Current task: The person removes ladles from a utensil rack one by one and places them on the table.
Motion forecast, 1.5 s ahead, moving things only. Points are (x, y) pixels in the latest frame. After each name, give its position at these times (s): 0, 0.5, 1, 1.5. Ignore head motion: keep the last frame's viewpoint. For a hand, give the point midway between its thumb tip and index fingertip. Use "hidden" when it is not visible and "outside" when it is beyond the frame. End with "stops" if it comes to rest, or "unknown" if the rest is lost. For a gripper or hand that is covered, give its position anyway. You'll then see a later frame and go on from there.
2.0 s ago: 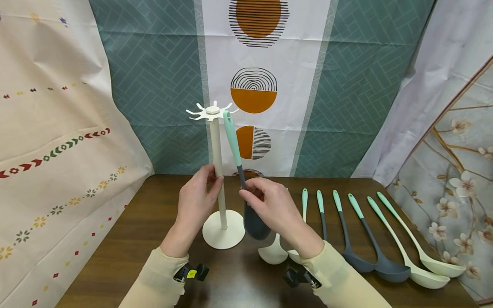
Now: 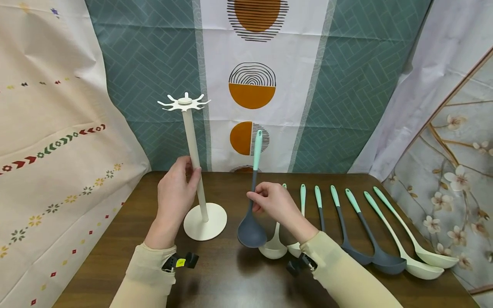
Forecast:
dark gray ladle with mint handle: (253, 192) (247, 199) (245, 208) (249, 218)
right hand: (247, 199) (242, 205) (240, 212) (245, 221)

